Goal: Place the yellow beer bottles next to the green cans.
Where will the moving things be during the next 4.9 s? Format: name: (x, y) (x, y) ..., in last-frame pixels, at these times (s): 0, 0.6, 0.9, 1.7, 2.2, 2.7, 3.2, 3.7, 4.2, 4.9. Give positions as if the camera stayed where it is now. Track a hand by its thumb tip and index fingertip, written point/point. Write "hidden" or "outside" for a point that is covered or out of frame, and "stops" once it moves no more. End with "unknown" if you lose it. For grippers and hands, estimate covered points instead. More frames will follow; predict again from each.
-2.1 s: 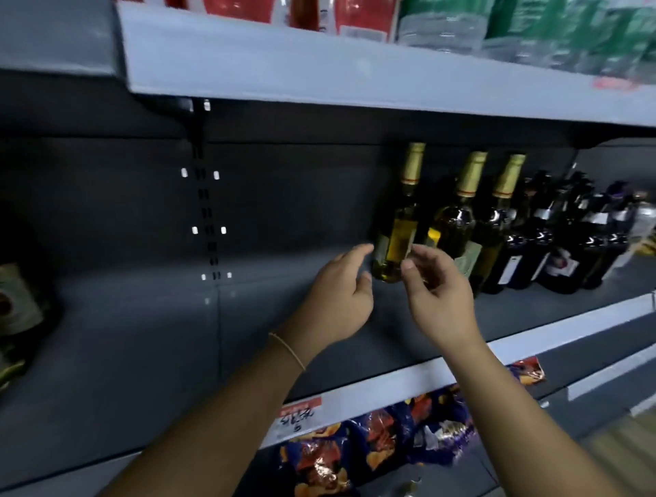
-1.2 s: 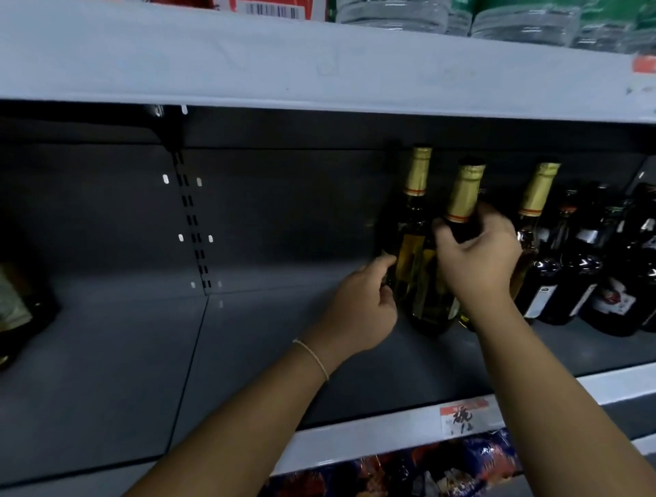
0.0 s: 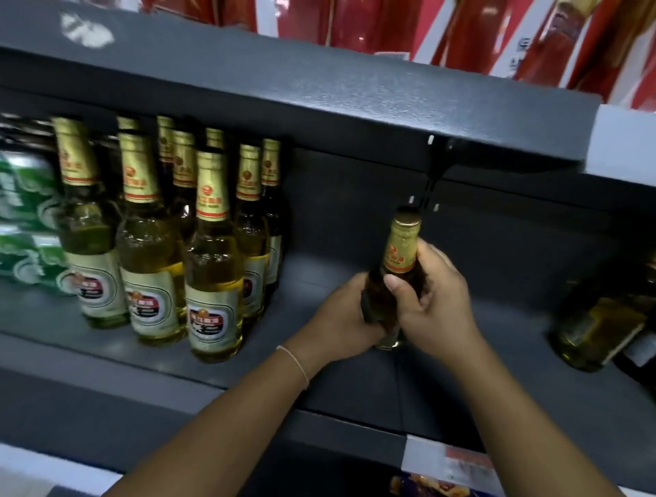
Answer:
yellow beer bottle with gold foil neck: (394, 282) (321, 246) (316, 241) (313, 236) (312, 231) (312, 231) (314, 221) stops
yellow beer bottle with gold foil neck: (605, 318) (605, 318) (605, 318) (605, 318) (605, 318) (605, 318) (605, 318) (605, 318) (636, 304) (614, 307)
left hand: (398, 327)/(390, 283) (325, 300)/(313, 270) (325, 289)/(300, 257) (297, 313)/(308, 285) (298, 305)/(301, 274) (297, 310)/(293, 274) (333, 312)/(331, 278) (499, 295)/(502, 280) (582, 309)/(570, 293) (569, 317)/(552, 299)
right hand: (389, 277)/(390, 240) (330, 233)/(334, 204) (327, 224)/(329, 198) (308, 300)/(319, 275) (308, 293)/(319, 275) (309, 292)/(319, 273) (372, 285)/(380, 272) (534, 304)/(538, 294) (615, 318)/(648, 309) (574, 342)/(597, 324)

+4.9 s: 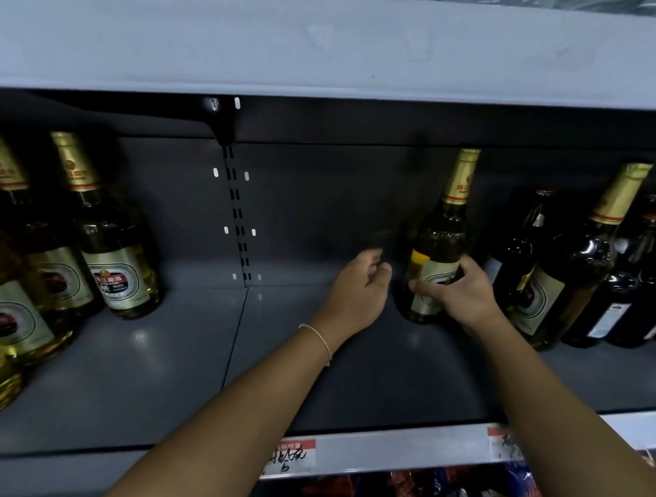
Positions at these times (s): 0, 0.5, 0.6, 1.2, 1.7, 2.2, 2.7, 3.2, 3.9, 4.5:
yellow beer bottle with gold foil neck: (441, 242) (361, 256) (336, 260) (163, 262) (83, 266) (68, 265) (79, 260) (80, 259) (69, 256) (49, 244)
left hand: (387, 265)/(380, 248) (381, 277)/(357, 253) (358, 282)/(329, 252) (172, 287)/(152, 267) (77, 278)/(77, 255) (10, 319)/(33, 302) (48, 377)/(69, 319) (59, 372)/(67, 318) (53, 369)/(64, 317) (46, 377)/(40, 318)
right hand: (410, 286)/(430, 262) (341, 302)/(358, 274) (327, 304)/(335, 278) (154, 323)/(179, 285) (76, 345)/(99, 293) (69, 345)/(101, 291) (95, 345)/(112, 301) (90, 341)/(111, 300) (85, 340)/(90, 301) (99, 320)/(130, 286)

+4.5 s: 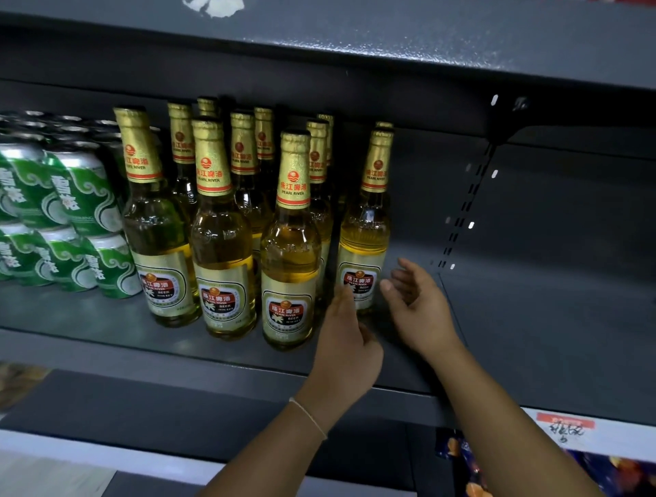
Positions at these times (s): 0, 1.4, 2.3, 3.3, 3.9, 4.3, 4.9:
yellow beer bottle with gold foil neck: hidden outside outside (408, 269) (384, 264) (374, 258) (370, 257)
left hand: (364, 324)/(348, 276) outside outside (443, 278)/(415, 249) (423, 267)/(357, 224) (342, 305)/(350, 286) (333, 350)/(337, 313)
right hand: (383, 285)/(396, 260) outside (634, 335)/outside (392, 331)/(411, 267) (370, 332)/(394, 274) (369, 348)/(379, 295) (367, 350)/(382, 295)

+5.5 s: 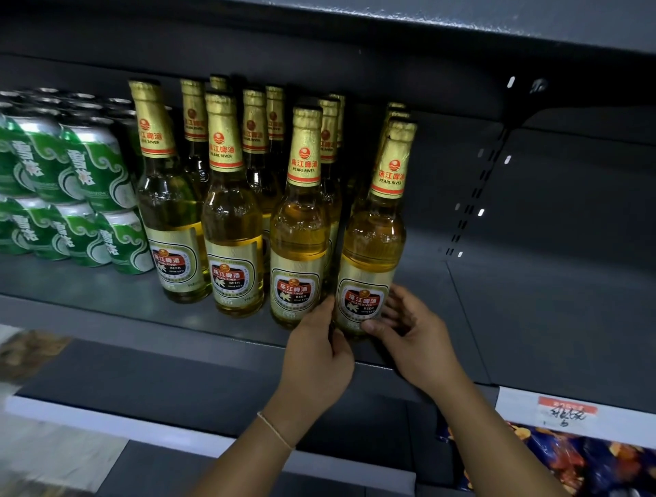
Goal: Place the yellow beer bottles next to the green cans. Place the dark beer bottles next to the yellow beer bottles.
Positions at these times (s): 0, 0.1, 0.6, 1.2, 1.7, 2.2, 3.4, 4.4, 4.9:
dark beer bottle with red cap: outside outside outside outside outside outside (584, 268) (503, 237) (499, 234)
left hand: (339, 329)/(339, 290) (338, 331)/(339, 290) (356, 328)/(363, 310) (585, 281)/(576, 253) outside outside (621, 314)/(572, 266) (512, 273)/(494, 253) (497, 267)/(487, 245)
right hand: (367, 329)/(377, 284) (367, 329)/(377, 283) (384, 314)/(387, 282) (611, 294)/(623, 269) outside outside (598, 231)/(630, 234) (539, 266)/(532, 251) (533, 270)/(521, 254)

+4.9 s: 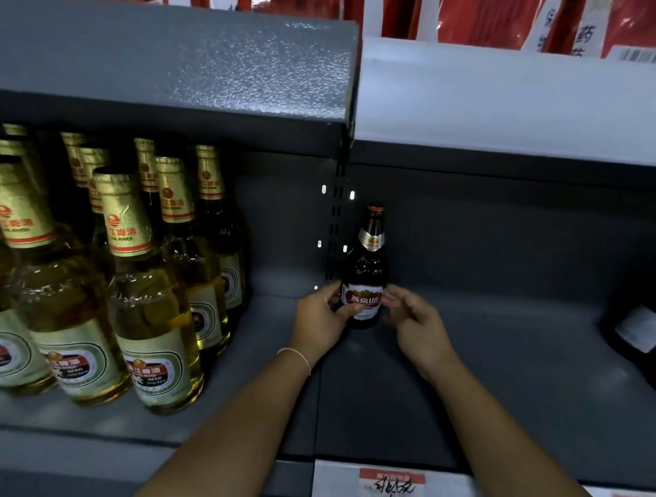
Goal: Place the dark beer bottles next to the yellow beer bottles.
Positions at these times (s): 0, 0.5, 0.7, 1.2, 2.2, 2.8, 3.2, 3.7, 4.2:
dark beer bottle with orange cap: outside outside outside outside outside (521, 340) (415, 329) (385, 329) (382, 319)
left hand: (360, 307)/(352, 283) (360, 308)/(351, 304) (390, 300)/(387, 308) (567, 305)/(560, 285) outside/(646, 329) (550, 392)/(523, 329) (423, 384)/(415, 312) (403, 379)/(375, 319) (344, 325)/(359, 328)
right hand: (394, 308)/(383, 290) (401, 306)/(394, 287) (434, 296)/(429, 277) (653, 307)/(652, 289) outside (549, 307)/(570, 297) (441, 309)/(442, 271) (408, 304)/(406, 264) (411, 376)/(407, 340)

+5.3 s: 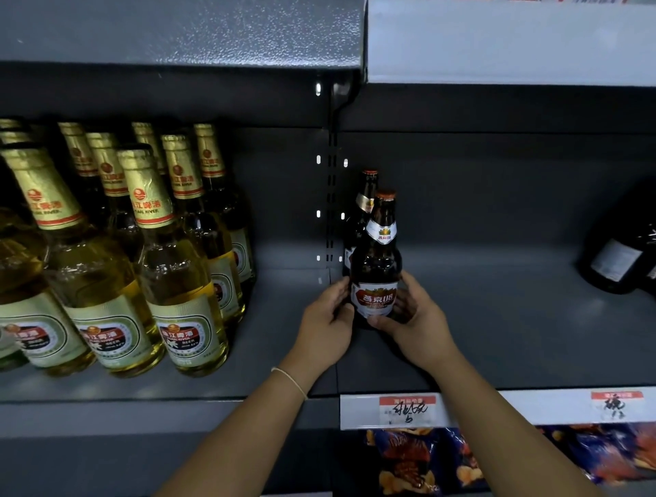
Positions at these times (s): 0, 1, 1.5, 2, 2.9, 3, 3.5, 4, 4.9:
dark beer bottle with green cap: outside outside outside outside outside outside (621, 294) (449, 304) (395, 307)
left hand: (347, 307)/(349, 279) (374, 284)/(369, 311) (547, 273)/(543, 267) outside outside (647, 291)/(639, 255) (581, 334)/(541, 282) (439, 339)/(409, 280) (371, 351)/(362, 310)
right hand: (372, 323)/(388, 273) (406, 301)/(423, 266) (575, 285)/(590, 256) outside outside outside (579, 269)/(557, 239) (439, 279)/(427, 242) (408, 350)/(405, 310)

